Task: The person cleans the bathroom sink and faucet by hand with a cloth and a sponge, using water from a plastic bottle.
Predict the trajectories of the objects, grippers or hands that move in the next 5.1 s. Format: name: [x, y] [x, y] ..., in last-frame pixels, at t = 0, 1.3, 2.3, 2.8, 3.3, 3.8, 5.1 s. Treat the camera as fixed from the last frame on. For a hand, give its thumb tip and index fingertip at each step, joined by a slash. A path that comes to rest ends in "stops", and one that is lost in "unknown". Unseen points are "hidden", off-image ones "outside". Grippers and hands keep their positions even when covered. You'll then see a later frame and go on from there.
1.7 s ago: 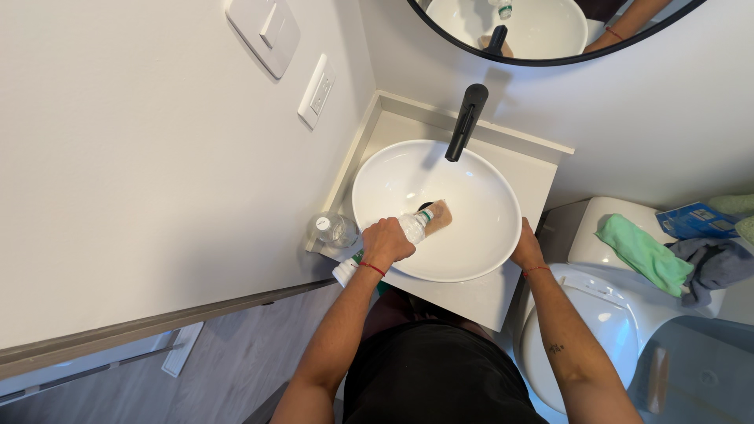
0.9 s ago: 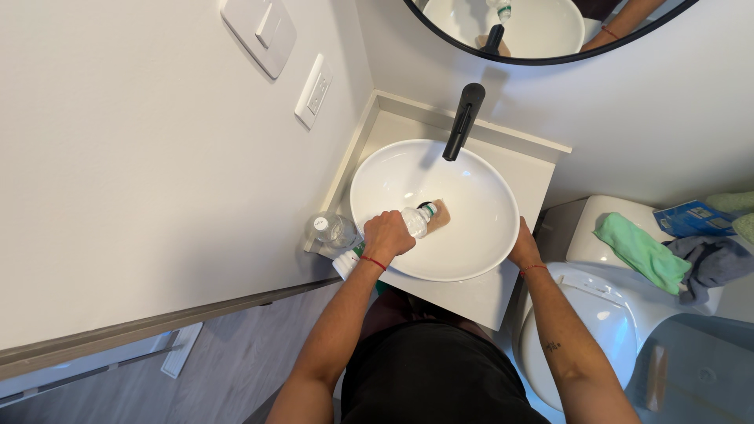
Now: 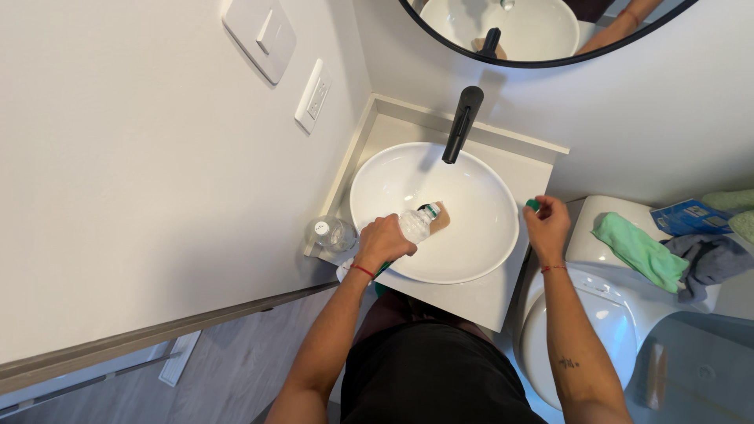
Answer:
clear plastic bottle with green label: [389, 241] [393, 220] [515, 249] [685, 383] [664, 360] [638, 360] [602, 336]
green bottle cap: [534, 205] [444, 202] [584, 313] [674, 384] hidden hidden [633, 352]
left hand: [406, 253]/[396, 241] [406, 239]/[421, 208] [505, 277]/[528, 241] [642, 391]/[666, 343] [593, 289]/[594, 275] [508, 252]/[506, 242] [391, 229]/[397, 221]
right hand: [525, 209]/[536, 200] [438, 197]/[464, 191] [537, 247]/[548, 232] [687, 388]/[712, 386] [654, 362]/[671, 363] [640, 360]/[652, 356] [447, 217]/[452, 212]

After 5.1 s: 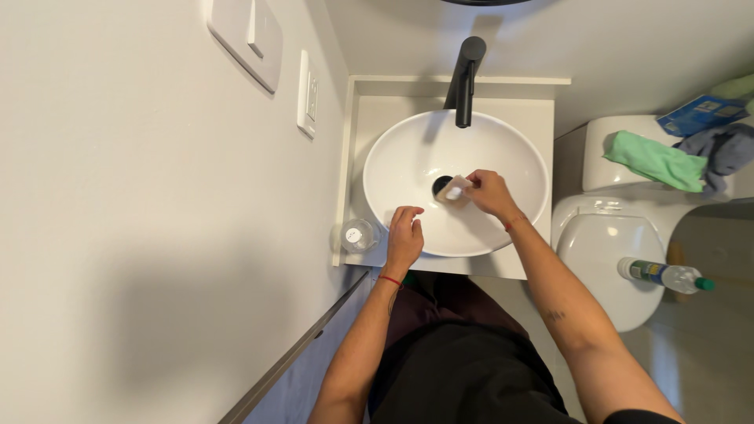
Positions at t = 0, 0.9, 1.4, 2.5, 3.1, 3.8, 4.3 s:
thin tan sponge: [455, 191] [426, 231] [467, 203] [397, 148] [410, 145] [416, 174] [407, 181]
left hand: [418, 220]/[422, 210] [416, 204]/[416, 201] [418, 205]/[416, 204] [414, 207]/[413, 206] [415, 212]/[411, 205] [416, 220]/[392, 198] [416, 217]/[400, 197]
right hand: [466, 191]/[469, 185] [436, 240]/[431, 233] [473, 200]/[471, 203] [391, 150]/[396, 139] [406, 145]/[413, 139] [419, 178]/[411, 176] [411, 187]/[406, 183]

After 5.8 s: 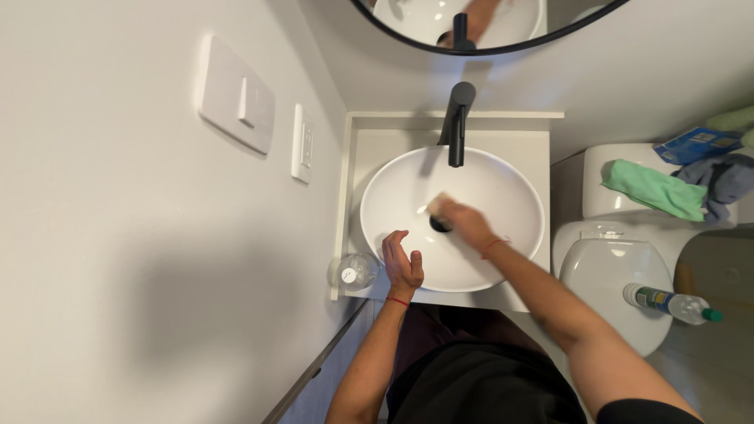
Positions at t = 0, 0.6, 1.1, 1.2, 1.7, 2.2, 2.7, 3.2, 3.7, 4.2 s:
thin tan sponge: [438, 205] [447, 196] [479, 261] [514, 202] [465, 265] [483, 239] [496, 251] [497, 203] [433, 251] [384, 238]
right hand: [449, 217]/[442, 212] [457, 213]/[447, 197] [478, 267]/[469, 259] [522, 223]/[511, 204] [483, 278]/[462, 268] [462, 251]/[460, 243] [512, 257]/[489, 255] [507, 222]/[494, 201] [433, 266]/[433, 258] [390, 236]/[384, 221]

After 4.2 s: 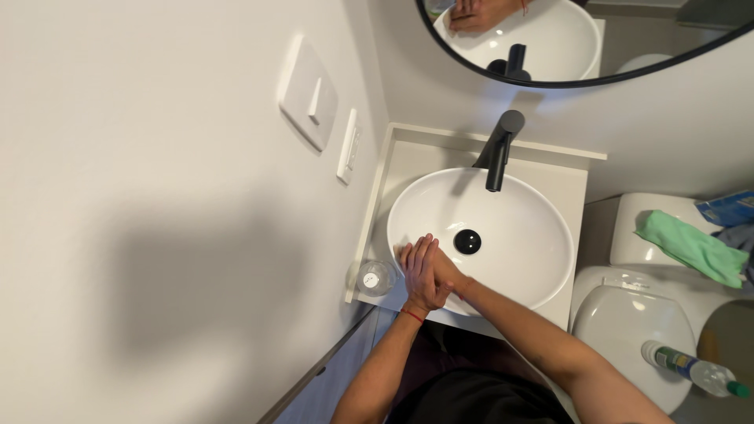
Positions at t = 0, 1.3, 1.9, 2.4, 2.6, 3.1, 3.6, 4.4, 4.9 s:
thin tan sponge: [402, 253] [542, 237] [503, 204] [447, 223] [427, 230] [444, 218] [504, 237] [500, 192] [496, 155]
left hand: [449, 279]/[434, 240] [443, 265]/[438, 244] [442, 265]/[437, 249] [448, 269]/[440, 247] [450, 267]/[439, 245] [449, 267]/[438, 246] [446, 269]/[439, 250] [448, 265]/[442, 255] [450, 265]/[443, 258]
right hand: [408, 252]/[404, 236] [552, 244]/[544, 241] [513, 241]/[506, 204] [438, 289]/[427, 266] [430, 261]/[420, 228] [435, 249]/[440, 222] [510, 255]/[507, 244] [487, 162]/[519, 145] [512, 144]/[495, 151]

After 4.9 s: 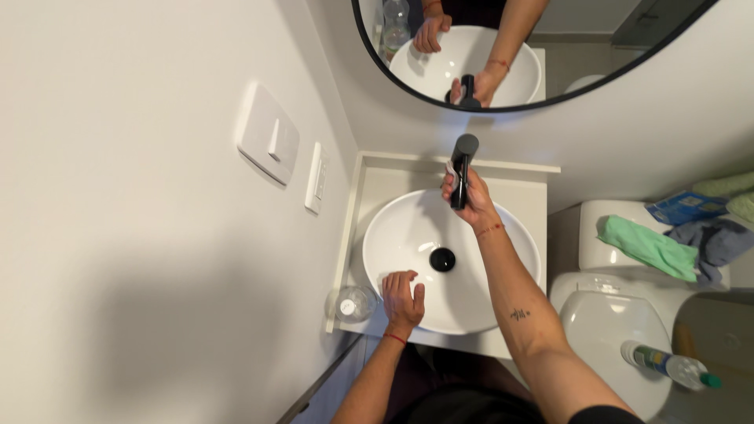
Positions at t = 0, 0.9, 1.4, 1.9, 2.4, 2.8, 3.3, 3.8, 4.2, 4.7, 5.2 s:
thin tan sponge: [451, 173] [461, 148] [466, 134] [454, 159] [471, 176] [474, 165] [471, 174] [475, 165] stops
left hand: [421, 282]/[415, 275] [420, 277]/[418, 275] [424, 276]/[420, 273] [428, 275]/[422, 273] [431, 276]/[421, 273] [432, 273]/[424, 271] [431, 271]/[425, 270] [426, 273]/[420, 273] [433, 272]/[424, 271] [444, 276]/[435, 275] [448, 278]/[438, 278]
right hand: [464, 162]/[450, 169] [450, 157]/[459, 126] [483, 128]/[461, 134] [445, 155]/[458, 134] [466, 169]/[458, 155] [465, 174]/[480, 146] [464, 183]/[473, 162] [484, 158]/[471, 143] [474, 172]/[467, 151] [468, 172]/[466, 151] [459, 174]/[461, 154]

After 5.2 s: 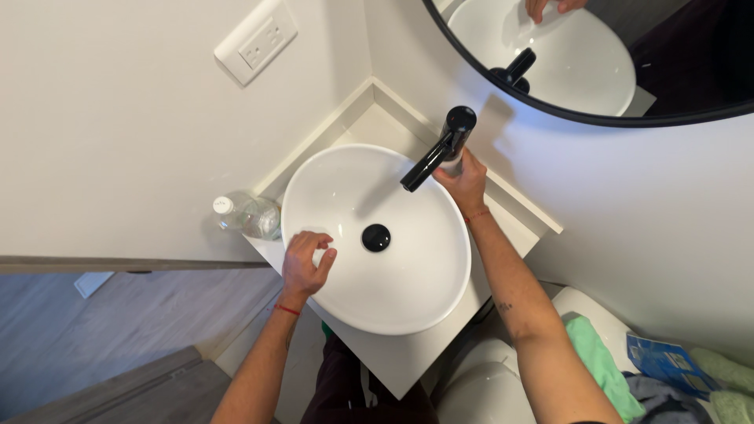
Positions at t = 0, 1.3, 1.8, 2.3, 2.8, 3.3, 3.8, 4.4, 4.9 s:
left hand: [334, 247]/[328, 241] [325, 239]/[323, 235] [325, 237]/[324, 233] [323, 235]/[322, 233] [329, 230]/[326, 229] [321, 228]/[316, 231] stops
right hand: [433, 163]/[447, 142] [434, 208]/[434, 191] [449, 195]/[448, 167] [455, 191]/[451, 178] [442, 289]/[438, 272] [441, 275]/[441, 260] [389, 336]/[393, 307] [402, 343]/[401, 304] [407, 336]/[407, 311]

